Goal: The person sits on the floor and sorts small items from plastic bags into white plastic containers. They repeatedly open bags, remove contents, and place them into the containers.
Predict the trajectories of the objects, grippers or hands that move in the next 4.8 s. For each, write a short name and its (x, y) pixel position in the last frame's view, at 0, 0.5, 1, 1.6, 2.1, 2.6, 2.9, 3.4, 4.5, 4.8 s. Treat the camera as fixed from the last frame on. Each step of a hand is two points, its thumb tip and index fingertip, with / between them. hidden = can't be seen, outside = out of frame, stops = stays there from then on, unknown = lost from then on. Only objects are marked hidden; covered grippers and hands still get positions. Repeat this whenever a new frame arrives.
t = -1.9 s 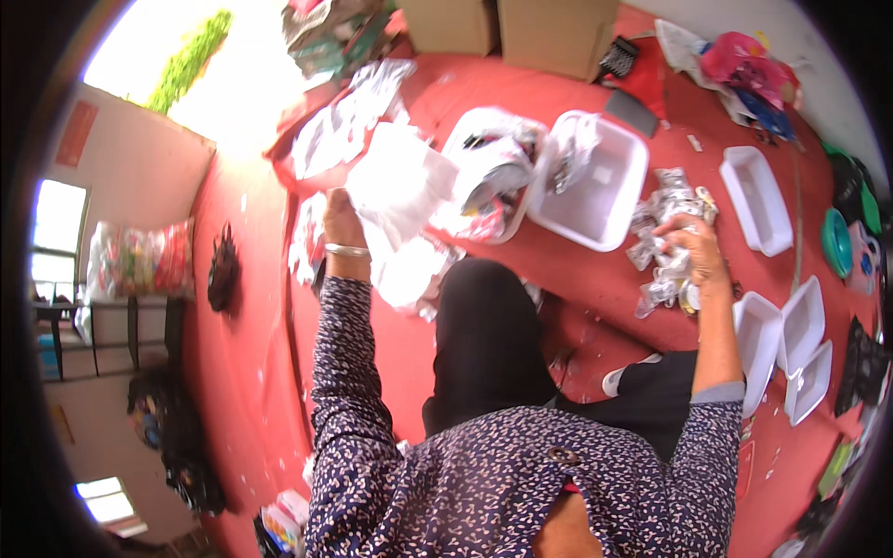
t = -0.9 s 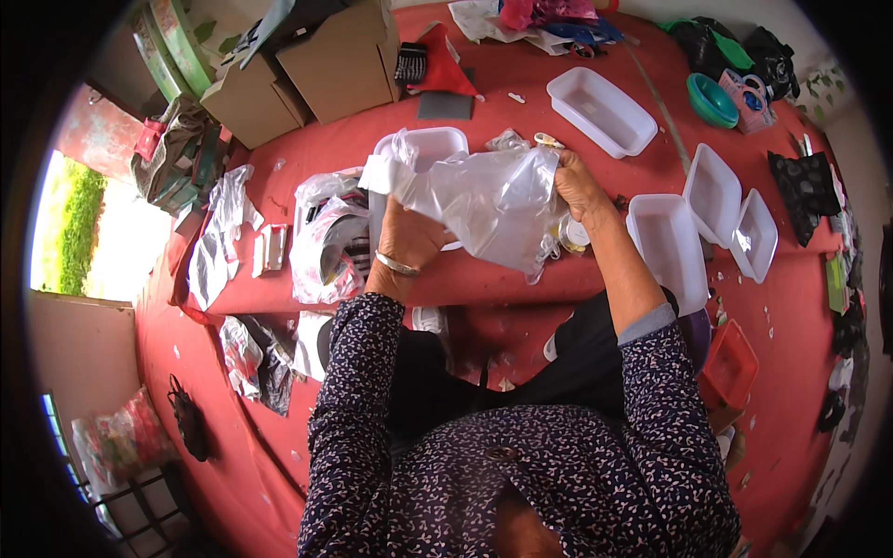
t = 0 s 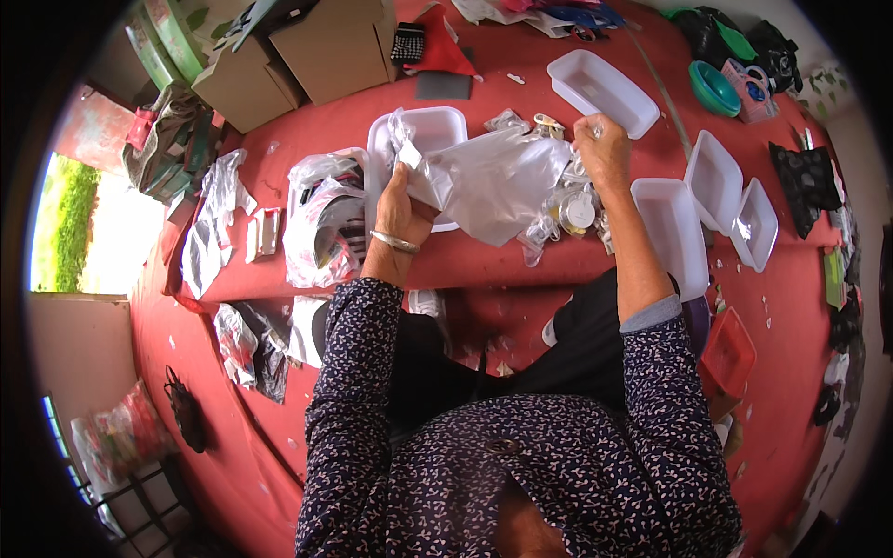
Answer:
translucent plastic bag: (495, 181) (499, 213) (489, 206) (547, 140) (588, 161) (571, 171) (566, 179) (596, 158) (540, 229) (532, 220)
white plastic bag: (484, 188) (507, 233) (481, 238) (440, 164) (259, 321) (270, 272) (262, 217) hidden hidden hidden
small bunch of wrapped white cables: (593, 133) (567, 148) (538, 166) (602, 162) (632, 156) (615, 160) (608, 164) (632, 170) (585, 225) (587, 227)
left hand: (402, 163)/(426, 155) (430, 158)/(496, 168) (479, 176)/(483, 189) (385, 156)/(379, 164) (229, 361)/(228, 347) (231, 261)/(235, 259) (306, 185)/(304, 185) (344, 189)/(326, 141) (541, 198)/(539, 193) (542, 196)/(541, 187)
right hand: (574, 129)/(572, 129) (493, 191)/(501, 179) (519, 173)/(517, 170) (602, 129)/(600, 120) (623, 118)/(599, 109) (613, 125)/(593, 115) (601, 127)/(584, 119) (632, 134)/(622, 123) (561, 195)/(563, 172) (562, 190)/(563, 194)

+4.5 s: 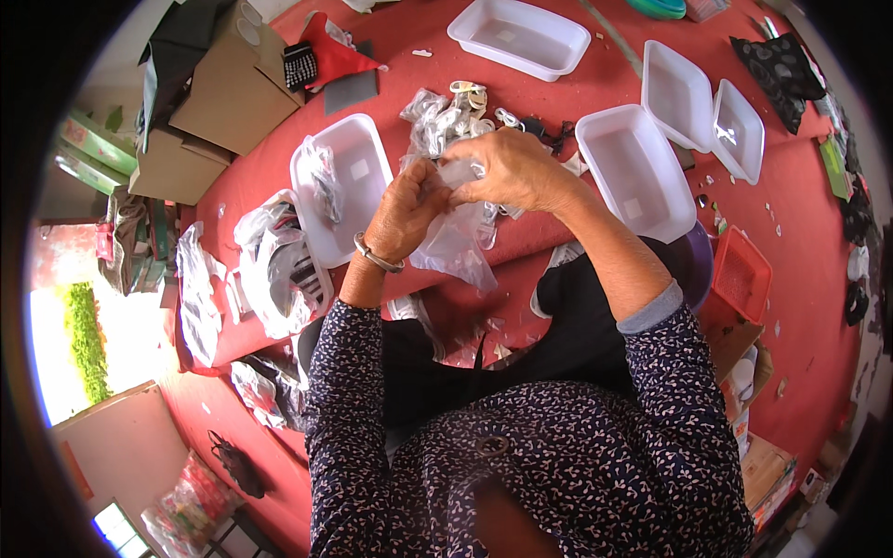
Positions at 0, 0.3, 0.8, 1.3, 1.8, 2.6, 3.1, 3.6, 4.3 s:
translucent plastic bag: (453, 230) (442, 223) (424, 209) (425, 190) (451, 181) (418, 182) (437, 137) (463, 106) (468, 161)
small bunch of wrapped white cables: (508, 206) (511, 207) (498, 233) (526, 179) (499, 197) (495, 148) hidden hidden hidden
left hand: (446, 194)/(441, 189) (442, 194)/(444, 180) (415, 186)/(420, 185) (412, 184)/(420, 169) (445, 197)/(453, 173) (398, 185)/(401, 162) (447, 218)/(452, 204) (356, 153)/(403, 136) (356, 198)/(369, 158)
right hand: (463, 185)/(461, 156) (463, 179)/(470, 180) (505, 233)/(480, 217) (494, 129)/(491, 142) (460, 158)/(459, 165) (490, 82)/(503, 93) (464, 105)/(467, 118) (413, 152)/(413, 158) (361, 230)/(352, 170)

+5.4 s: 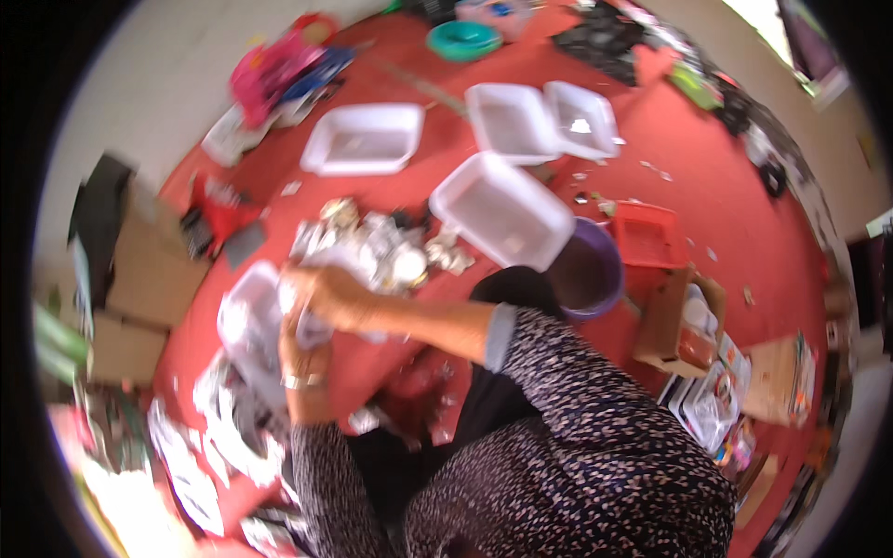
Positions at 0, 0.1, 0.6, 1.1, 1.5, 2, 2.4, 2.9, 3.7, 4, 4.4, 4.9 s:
translucent plastic bag: (332, 279) (305, 279) (289, 278) (308, 306) (279, 302) (339, 301) (355, 288) (351, 353) (372, 362) (360, 355) (368, 370) (370, 371)
handful of bagged white cables: hidden hidden hidden hidden hidden hidden hidden hidden hidden hidden (382, 235) (366, 246)
left hand: (288, 313)/(299, 294) (302, 295)/(307, 279) (246, 313)/(248, 304) (278, 308)/(276, 311) (237, 320)/(221, 322) (287, 315)/(280, 319) (311, 329)/(316, 340) (312, 381)/(303, 371) (332, 393)/(335, 362) (328, 392)/(315, 358) (350, 398)/(345, 375) (348, 387)/(339, 364)
right hand: (295, 298)/(282, 274) (319, 267)/(299, 249) (342, 221)/(344, 186) (325, 251)/(319, 246) (316, 246)/(312, 240) (358, 231)/(363, 233) (334, 319)/(335, 318) (372, 346)/(391, 320) (357, 343)/(358, 345) (360, 219)/(373, 218) (380, 248)/(386, 240) (365, 258)/(361, 253)

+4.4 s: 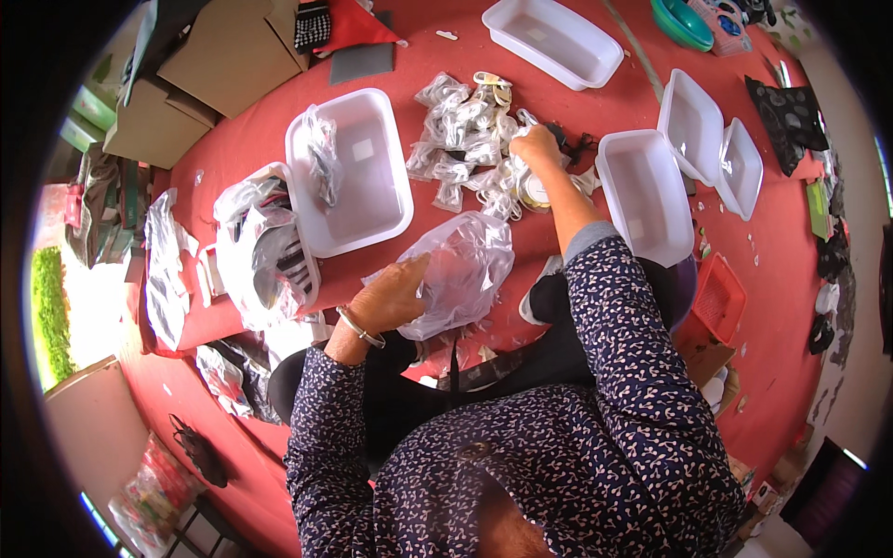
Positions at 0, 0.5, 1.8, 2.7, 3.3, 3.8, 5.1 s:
translucent plastic bag: (458, 272) (460, 274) (449, 268) (453, 263) (450, 267) (452, 263) (435, 252)
handful of bagged white cables: (526, 135) (512, 137) (542, 97) (529, 103) (457, 189) (431, 246) (418, 254)
left hand: (421, 291)/(427, 262) (425, 278)/(427, 247) (407, 264)/(414, 220) (417, 263)/(421, 214) (411, 269)/(412, 224) (414, 289)/(409, 233) (393, 291)/(397, 259)
right hand: (518, 146)/(525, 142) (504, 149)/(500, 139) (529, 102)/(527, 88) (519, 102)/(514, 97) (461, 220)/(429, 185) (433, 227)/(427, 222) (499, 205)/(492, 200)

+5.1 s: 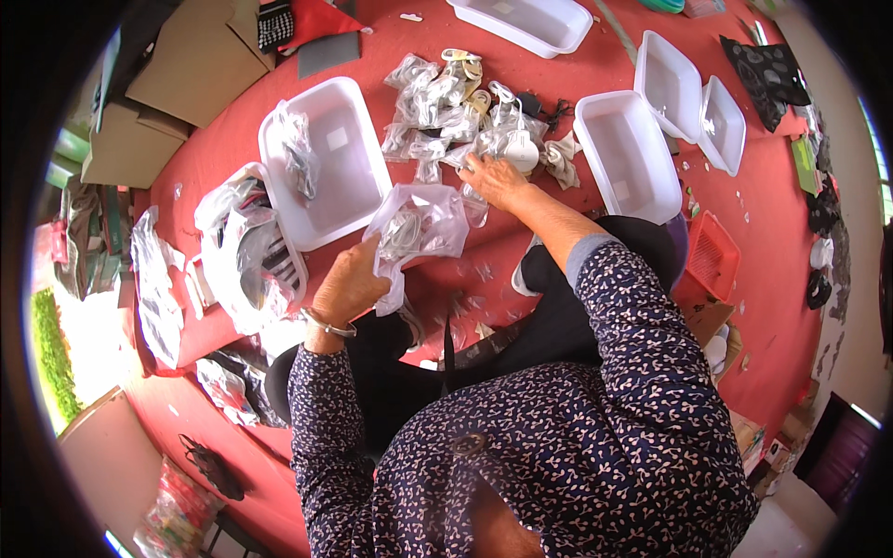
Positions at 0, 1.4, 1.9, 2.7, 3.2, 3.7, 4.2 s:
handful of bagged white cables: (477, 158) (465, 85) (469, 129) (425, 139) (451, 158) (412, 230) (396, 237)
left hand: (380, 275)/(380, 242) (401, 262)/(401, 233) (399, 258)/(400, 236) (402, 261)/(404, 227) (400, 272)/(386, 225) (385, 267)/(376, 216) (360, 265)/(359, 210)
right hand: (480, 179)/(473, 175) (452, 97)/(471, 84) (467, 143)/(473, 137) (425, 148)/(422, 132) (450, 139)/(420, 127) (419, 211)/(415, 207) (424, 207)/(429, 200)

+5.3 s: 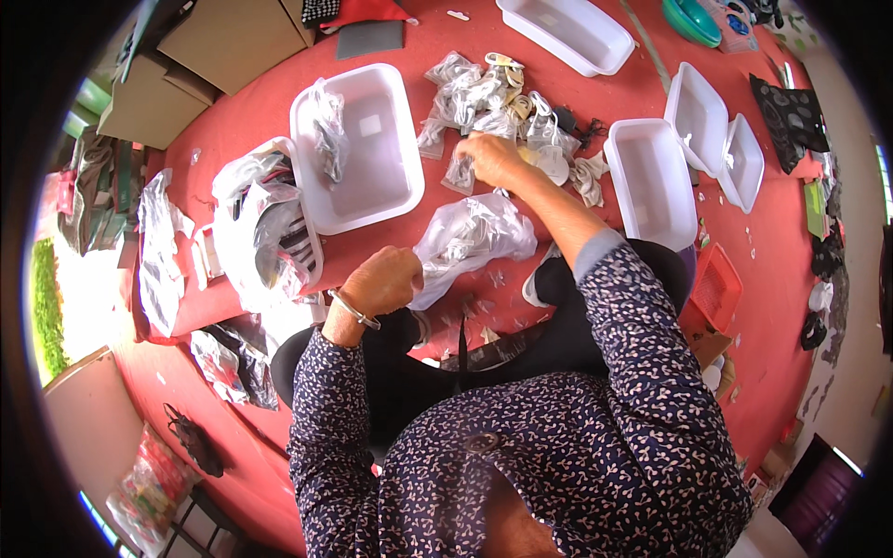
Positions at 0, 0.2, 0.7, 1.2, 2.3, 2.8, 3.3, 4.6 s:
handful of bagged white cables: (462, 167) (457, 171) (480, 80) (458, 102) (523, 38) (489, 86) (492, 135) hidden
left hand: (404, 284)/(418, 284) (414, 280)/(426, 278) (424, 271)/(434, 271) (426, 266)/(441, 256) (422, 259)/(439, 247) (428, 253)/(432, 249) (414, 254)/(415, 233) (371, 209)/(379, 206)
right hand: (473, 161)/(464, 158) (457, 164)/(455, 161) (488, 77)/(480, 60) (464, 96)/(461, 88) (503, 58)/(506, 55) (479, 104)/(483, 93) (486, 134)/(465, 125) (535, 201)/(545, 197)

